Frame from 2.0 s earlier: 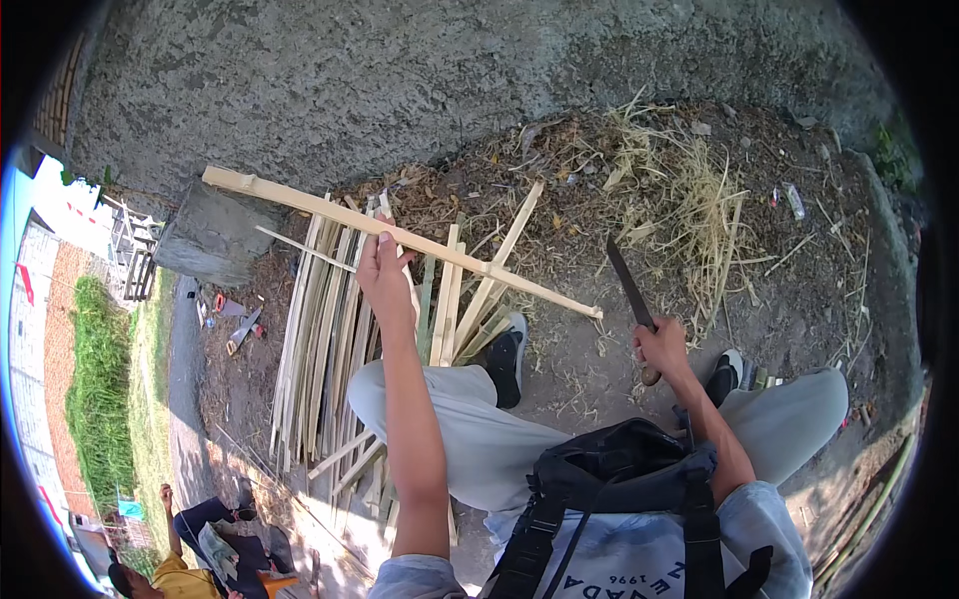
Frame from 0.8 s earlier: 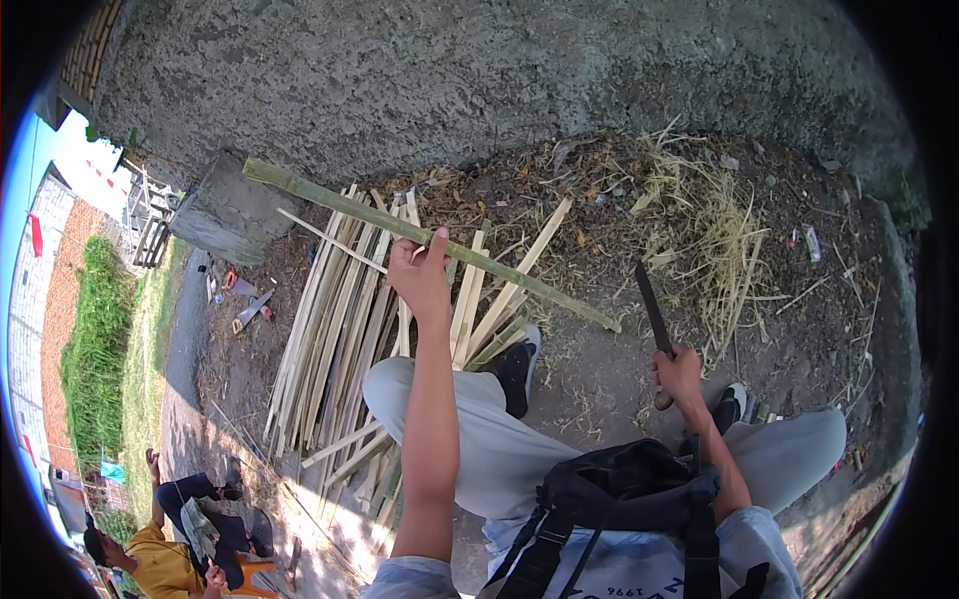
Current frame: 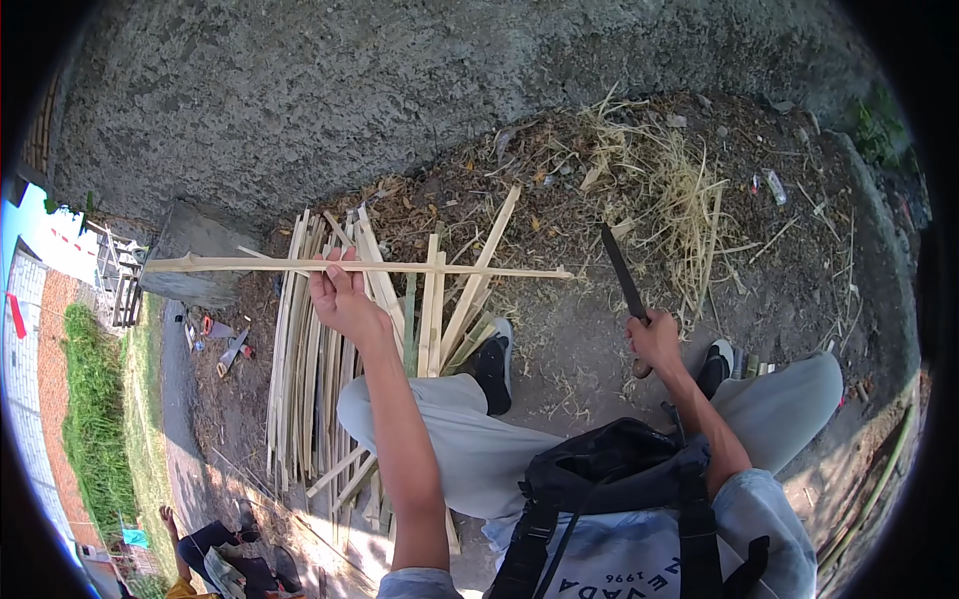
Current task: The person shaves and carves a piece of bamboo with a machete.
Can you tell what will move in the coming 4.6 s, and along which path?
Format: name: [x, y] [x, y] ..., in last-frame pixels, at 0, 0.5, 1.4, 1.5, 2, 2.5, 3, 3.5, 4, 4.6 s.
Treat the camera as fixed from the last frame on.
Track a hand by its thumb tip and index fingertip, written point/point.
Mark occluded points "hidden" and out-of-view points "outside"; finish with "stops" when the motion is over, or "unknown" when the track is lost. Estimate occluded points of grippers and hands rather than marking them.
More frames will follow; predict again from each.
long split bamboo strip: [360, 267] [376, 252] [392, 278] [399, 279] [406, 307] [410, 319] [414, 320] [414, 321] [432, 325] [441, 320]
machete with wooden handle: [631, 294] [644, 274] [616, 311] [612, 314] [570, 343] [555, 341] [510, 336] [519, 336] [494, 332] [503, 331]
left hand: [331, 263]/[324, 252] [370, 248]/[364, 231] [297, 235]/[341, 262] [306, 232]/[347, 259] [309, 266]/[340, 303] [314, 285]/[340, 327] [321, 286]/[345, 324] [327, 293]/[346, 330] [352, 306]/[367, 340] [367, 300]/[378, 334]
right hand: [633, 316]/[633, 328] [641, 296]/[639, 315] [615, 326]/[628, 329] [604, 316]/[615, 325] [590, 361]/[600, 374] [572, 356]/[583, 373] [554, 355]/[564, 371] [553, 352]/[561, 371] [537, 355]/[549, 371] [535, 354]/[546, 368]

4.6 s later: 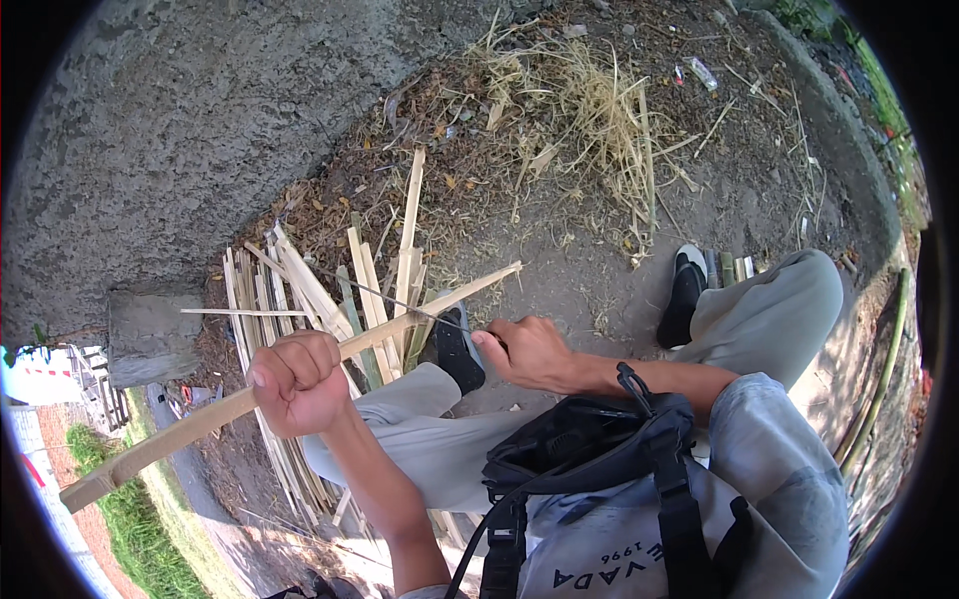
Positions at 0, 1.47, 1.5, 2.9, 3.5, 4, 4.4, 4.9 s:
long split bamboo strip: [343, 350] [334, 341] [335, 340] [338, 347] [349, 350] [333, 341] stops
machete with wooden handle: [436, 317] [423, 314] [423, 313] [493, 292] [467, 304] [466, 302] [464, 302] [455, 310]
left hand: [254, 366]/[288, 388] [240, 353]/[274, 378] [238, 351]/[272, 375] [240, 366]/[272, 391] [265, 386]/[284, 399] [239, 358]/[268, 381] [227, 353]/[259, 384] [225, 346]/[258, 377]
right hand: [477, 332]/[498, 340] [469, 328]/[489, 335] [469, 327]/[489, 334] [518, 312]/[533, 321] [504, 314]/[520, 329] [501, 313]/[517, 327] [498, 315]/[519, 322] [504, 323]/[522, 332]

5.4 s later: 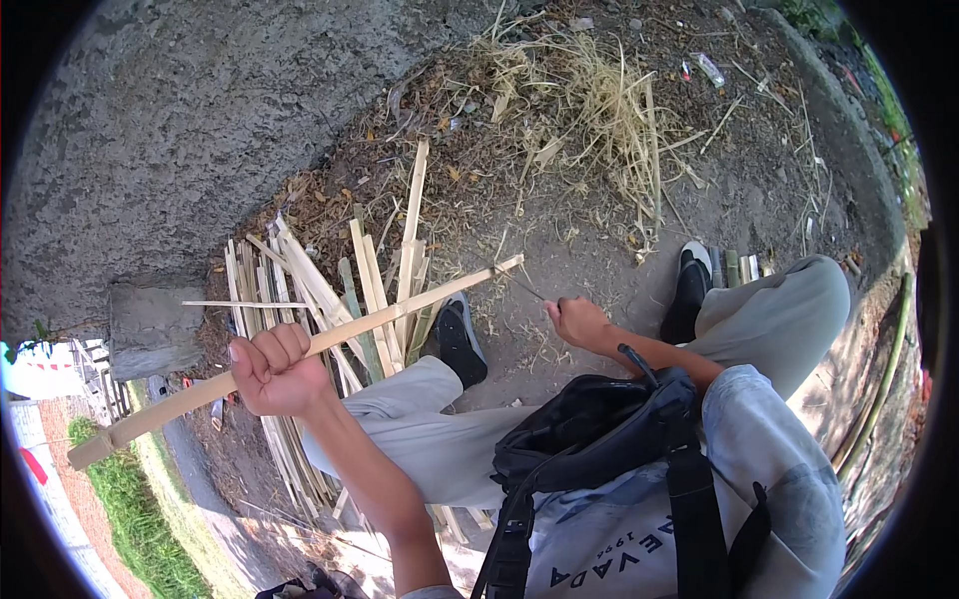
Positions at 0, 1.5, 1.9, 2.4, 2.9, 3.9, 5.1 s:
long split bamboo strip: [322, 341] [338, 331] [341, 329] [339, 317] [335, 319] [335, 317] [331, 300]
machete with wooden handle: [532, 292] [508, 293] [538, 288] [531, 289] [536, 281] [517, 291] [536, 284]
left hand: [230, 344]/[260, 374] [239, 323]/[280, 361] [249, 314]/[293, 358] [239, 301]/[285, 349] [233, 297]/[278, 339] [230, 297]/[282, 343] [226, 280]/[272, 312]
right hand: [541, 305]/[557, 312] [533, 307]/[551, 315] [557, 302]/[574, 317] [547, 307]/[561, 314] [553, 285]/[549, 313] [535, 303]/[549, 317] [555, 304]/[570, 318]

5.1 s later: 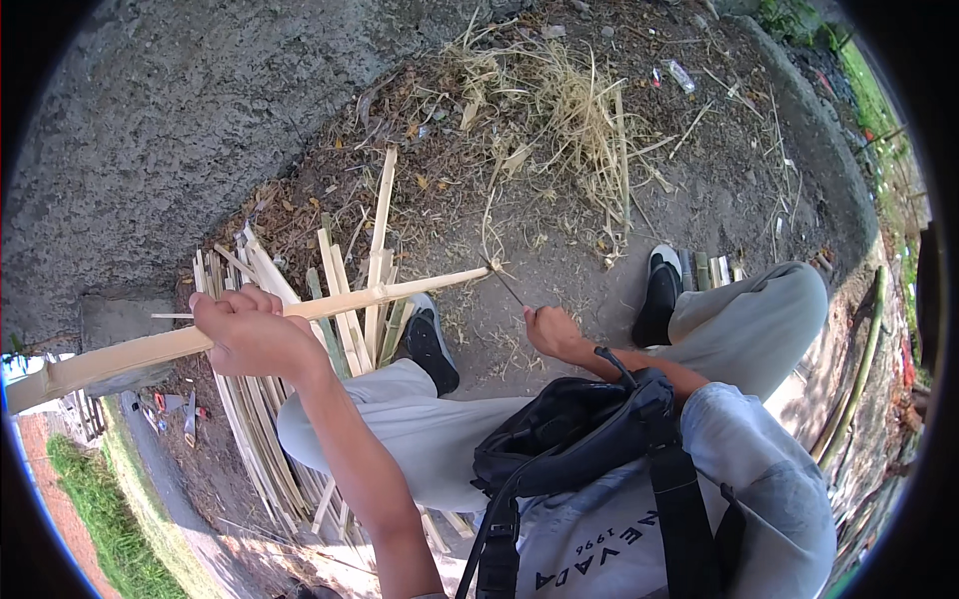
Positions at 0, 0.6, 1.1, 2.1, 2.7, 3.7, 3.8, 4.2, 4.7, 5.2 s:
long split bamboo strip: [306, 310] [308, 309] [306, 317] [303, 333] [296, 334] [322, 331] [316, 327] [302, 327] [309, 317] [305, 328]
machete with wooden handle: [511, 291] [527, 297] [526, 295] [520, 293] [492, 295] [499, 297] [530, 294] [470, 287] [496, 283] [469, 308]
left hand: [197, 289]/[244, 324] [197, 297]/[236, 330] [196, 301]/[236, 335] [193, 323]/[235, 364] [192, 320]/[236, 362] [202, 356]/[250, 371] [206, 349]/[248, 369] [203, 308]/[244, 355] [207, 289]/[257, 342] [199, 319]/[237, 345]
right hand: [530, 310]/[545, 324] [536, 321]/[549, 332] [532, 313]/[547, 326] [535, 306]/[549, 324] [519, 307]/[532, 324] [520, 307]/[532, 323] [541, 312]/[552, 328] [495, 298]/[510, 321] [513, 292]/[528, 323] [495, 322]/[510, 339]

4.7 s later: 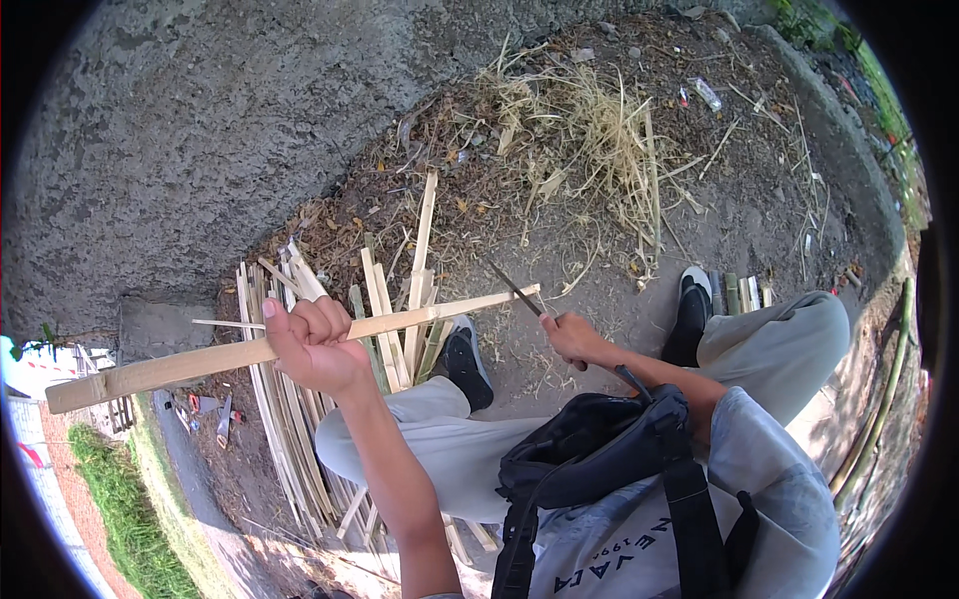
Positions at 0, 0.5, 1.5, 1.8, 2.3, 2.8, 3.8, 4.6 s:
long split bamboo strip: [352, 329] [347, 339] [352, 352] [353, 347] [356, 347] stops
machete with wooden handle: [527, 302] [501, 326] [470, 332] [474, 325] [465, 331] [531, 312] [511, 317] [474, 331]
left hand: [259, 300]/[302, 349] [248, 326]/[283, 351] [255, 349]/[309, 363] [253, 353]/[309, 359] [248, 357]/[304, 359] [248, 343]/[301, 349] [244, 341]/[294, 360] [245, 343]/[296, 363]
right hand: [543, 311]/[557, 341] [526, 340]/[540, 356] [502, 352]/[516, 359] [503, 344]/[517, 351] [507, 349]/[521, 351] [544, 329]/[554, 343] [523, 329]/[533, 341] [500, 348]/[517, 360]

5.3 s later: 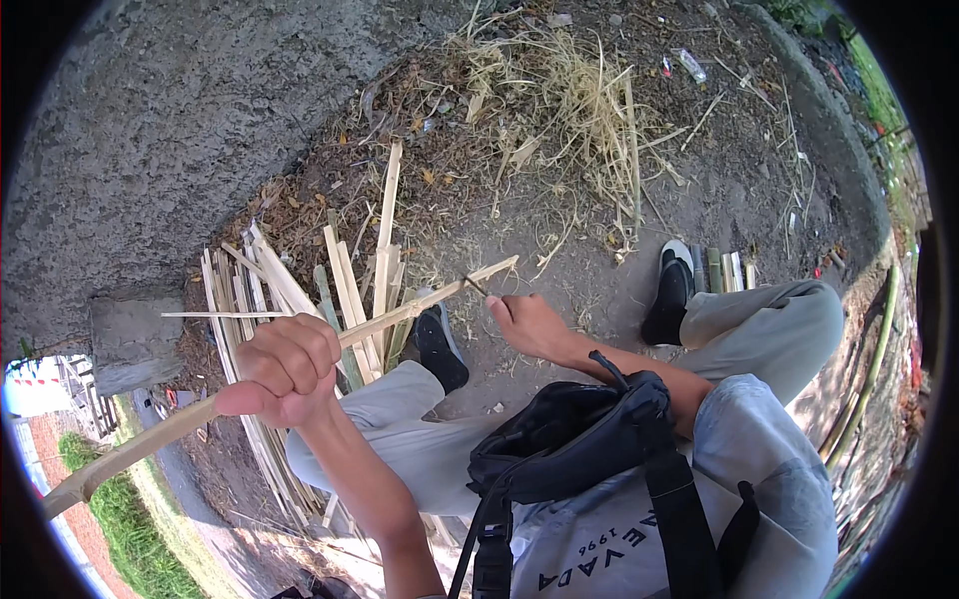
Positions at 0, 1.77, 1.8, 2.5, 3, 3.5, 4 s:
long split bamboo strip: [342, 340] [313, 316] [312, 314] [293, 326] [293, 325] [301, 337] [300, 339]
machete with wooden handle: [478, 288] [447, 286] [442, 288] [437, 289] [467, 280] [473, 289] [464, 287]
left hand: [211, 406]/[277, 386] [190, 364]/[241, 326] [190, 364]/[241, 326] [196, 378]/[247, 332] [199, 371]/[251, 324] [198, 390]/[241, 350] [205, 393]/[251, 351]
right hand: [494, 295]/[507, 315] [491, 296]/[493, 319] [475, 301]/[480, 326] [459, 308]/[464, 335] [475, 288]/[475, 308] [481, 302]/[486, 323] [471, 301]/[479, 324]

